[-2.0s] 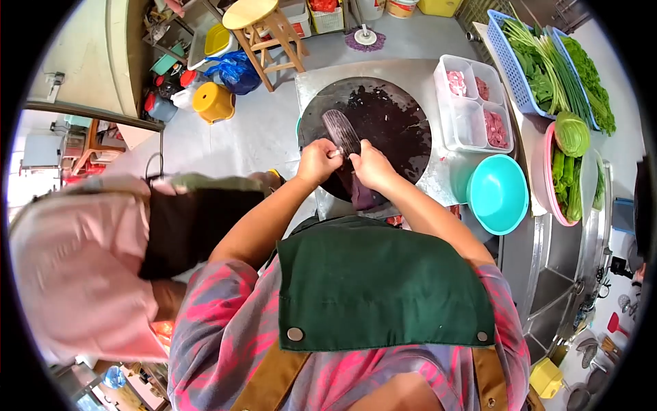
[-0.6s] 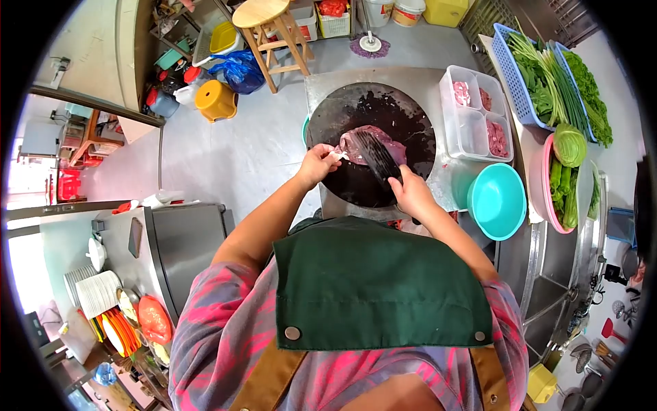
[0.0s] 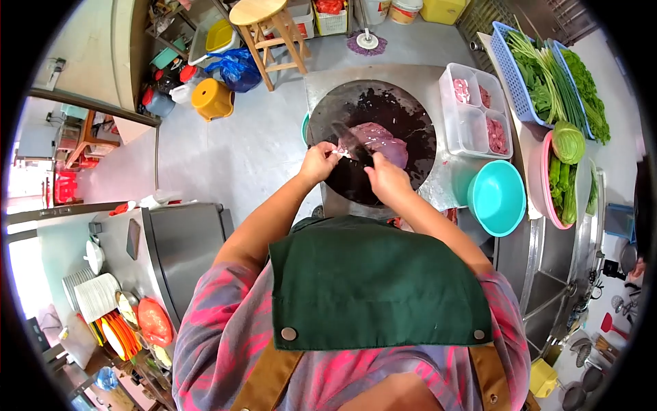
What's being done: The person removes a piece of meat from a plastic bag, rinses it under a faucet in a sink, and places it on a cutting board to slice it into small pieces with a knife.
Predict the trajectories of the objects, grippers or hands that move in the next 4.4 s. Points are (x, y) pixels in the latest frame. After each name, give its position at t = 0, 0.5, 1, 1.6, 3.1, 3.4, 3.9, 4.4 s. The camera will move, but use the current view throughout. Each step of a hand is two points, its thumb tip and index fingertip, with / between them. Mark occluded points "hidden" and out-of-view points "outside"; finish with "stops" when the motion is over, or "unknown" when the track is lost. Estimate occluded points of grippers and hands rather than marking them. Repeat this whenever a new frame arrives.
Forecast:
dark steel cleaver: (351, 143) (341, 134) (361, 157) (367, 181) (350, 168) (326, 149) (517, 204) (527, 266)
large piece of raw meat: (378, 144) (378, 145) (379, 148) (388, 168) stops
small meat trimming with sinew: hidden hidden hidden (325, 156) (338, 156) (334, 149) (416, 181) hidden
left hand: (335, 155)/(333, 151) (338, 157)/(335, 155) (335, 159)/(333, 156) (318, 161)/(315, 157) (331, 163)/(331, 167) (338, 178)/(341, 173) (422, 194)/(424, 183) (404, 147)/(405, 135)
right hand: (365, 169)/(375, 164) (359, 162)/(369, 159) (374, 184)/(383, 181) (385, 204)/(393, 200) (374, 194)/(374, 190) (349, 173)/(350, 168) (499, 234)/(507, 231) (505, 282)/(510, 283)

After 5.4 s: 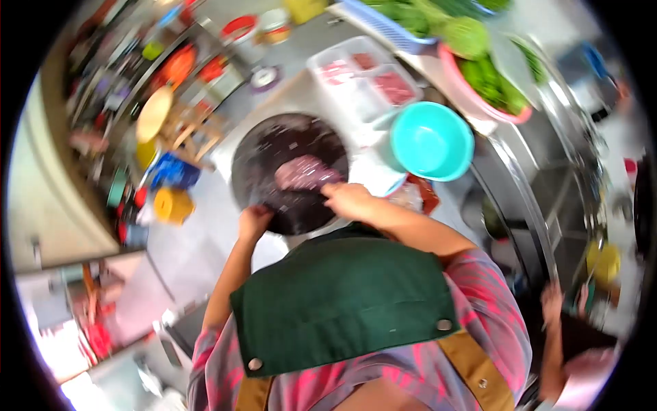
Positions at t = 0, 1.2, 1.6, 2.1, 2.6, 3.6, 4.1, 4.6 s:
dark steel cleaver: (300, 199) (293, 190) (269, 189) (270, 168) (379, 130) (317, 159) (261, 194) (244, 192)
large piece of raw meat: (306, 174) (304, 142) (304, 142) (304, 142) (308, 142) (254, 195) (254, 203) (242, 198)
left hand: (270, 215)/(265, 216) (279, 205)/(280, 206) (279, 206)/(281, 206) (277, 209)/(274, 208) (304, 151)/(289, 138) (273, 194)/(269, 187) (264, 200)/(248, 197) (269, 194)/(260, 194)
right hand: (328, 204)/(330, 196) (312, 197)/(314, 188) (289, 195)/(291, 182) (297, 182)/(303, 171) (385, 162)/(390, 164) (341, 180)/(342, 171) (288, 203)/(290, 194) (258, 195)/(268, 193)

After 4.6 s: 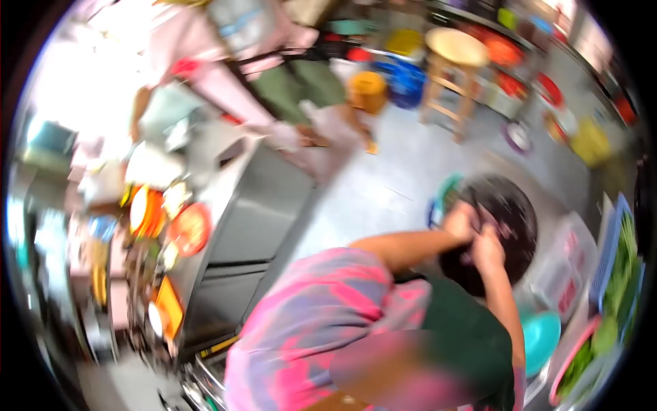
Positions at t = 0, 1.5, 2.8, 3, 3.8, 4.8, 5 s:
dark steel cleaver: (475, 211) (485, 250) hidden hidden (482, 254) (481, 228) (481, 229)
large piece of raw meat: (483, 222) (519, 233) stops
smaller cut of raw meat: hidden (471, 247) (499, 242) (479, 235) (482, 234) hidden hidden
left hand: (475, 231)/(472, 222) (464, 242)/(475, 235) (499, 247)/(499, 230) (477, 247)/(475, 235) (464, 248)/(468, 245) stops
right hand: (481, 230)/(479, 234) (485, 275)/(494, 274) (508, 279)/(519, 273) (506, 286)/(515, 277) (476, 283)/(484, 274) (482, 257)/(485, 250) (482, 256)/(484, 248)

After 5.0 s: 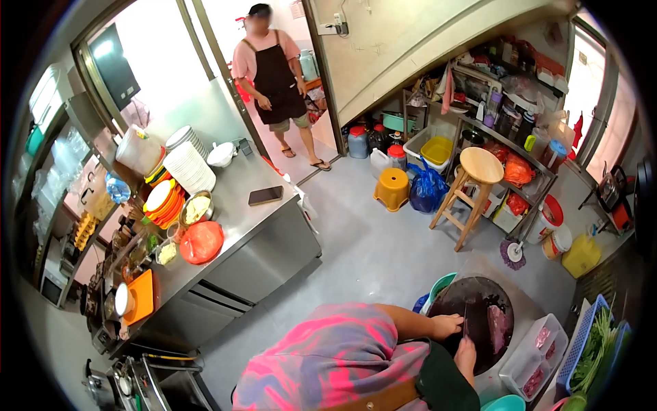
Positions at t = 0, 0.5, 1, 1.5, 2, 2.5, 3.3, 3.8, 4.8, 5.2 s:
dark steel cleaver: (465, 320) (466, 316) (485, 329) (464, 337) (468, 319) (463, 322) (464, 313) (462, 337) (462, 334) (486, 311)
right hand: (462, 341)/(464, 336) (466, 335)/(466, 331) (480, 349)/(479, 345) (458, 359)/(464, 355) (465, 337)/(468, 335) (457, 342)/(463, 339) (461, 332)/(462, 332) (458, 360)/(461, 356) (458, 356)/(461, 353) (486, 329)/(478, 334)

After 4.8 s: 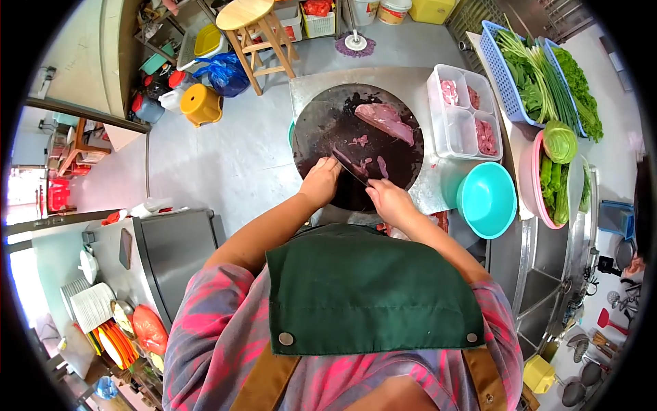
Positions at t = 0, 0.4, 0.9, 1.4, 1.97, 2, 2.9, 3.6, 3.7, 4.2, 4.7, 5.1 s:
dark steel cleaver: (350, 167) (351, 124) (331, 152) (350, 169) (342, 132) (343, 137) (344, 167) (343, 150) (344, 175) (335, 139) (329, 163) (345, 162)
right hand: (370, 190)/(372, 183) (370, 140)/(369, 149) (350, 172)/(354, 172) (368, 186)/(371, 185) (356, 151)/(358, 157) (360, 155)/(362, 161) (361, 182)/(364, 180) (361, 168)/(363, 171) (364, 192)/(366, 187) (353, 146)/(355, 153) (346, 180)/(351, 180) (364, 176)/(364, 178)

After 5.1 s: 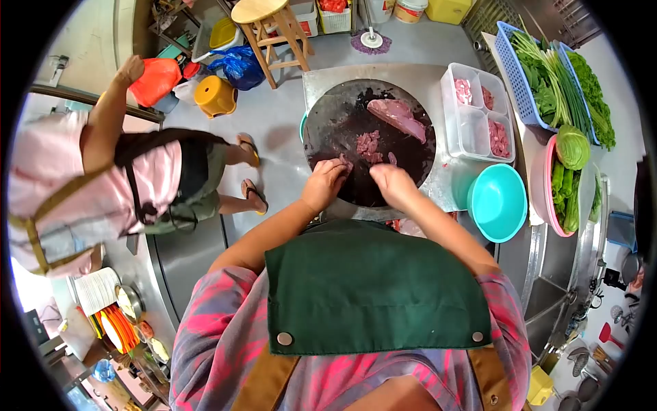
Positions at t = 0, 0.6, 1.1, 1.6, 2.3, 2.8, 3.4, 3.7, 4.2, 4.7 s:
dark steel cleaver: (355, 156) hidden hidden hidden (364, 170) (354, 159) (339, 138) (365, 162) (340, 145) (362, 172)
left hand: (343, 178)/(345, 167) (351, 177)/(351, 169) (349, 183)/(347, 170) (355, 169)/(350, 156) (352, 174)/(357, 167) (346, 173)/(354, 162) stops
right hand: (373, 171)/(374, 174) (364, 166)/(363, 164) (390, 173)/(388, 166) (409, 177)/(403, 169) (386, 194)/(384, 182) (369, 182)/(375, 176) (358, 161)/(362, 157) (385, 184)/(385, 182) (357, 166)/(361, 163) (381, 195)/(384, 188)

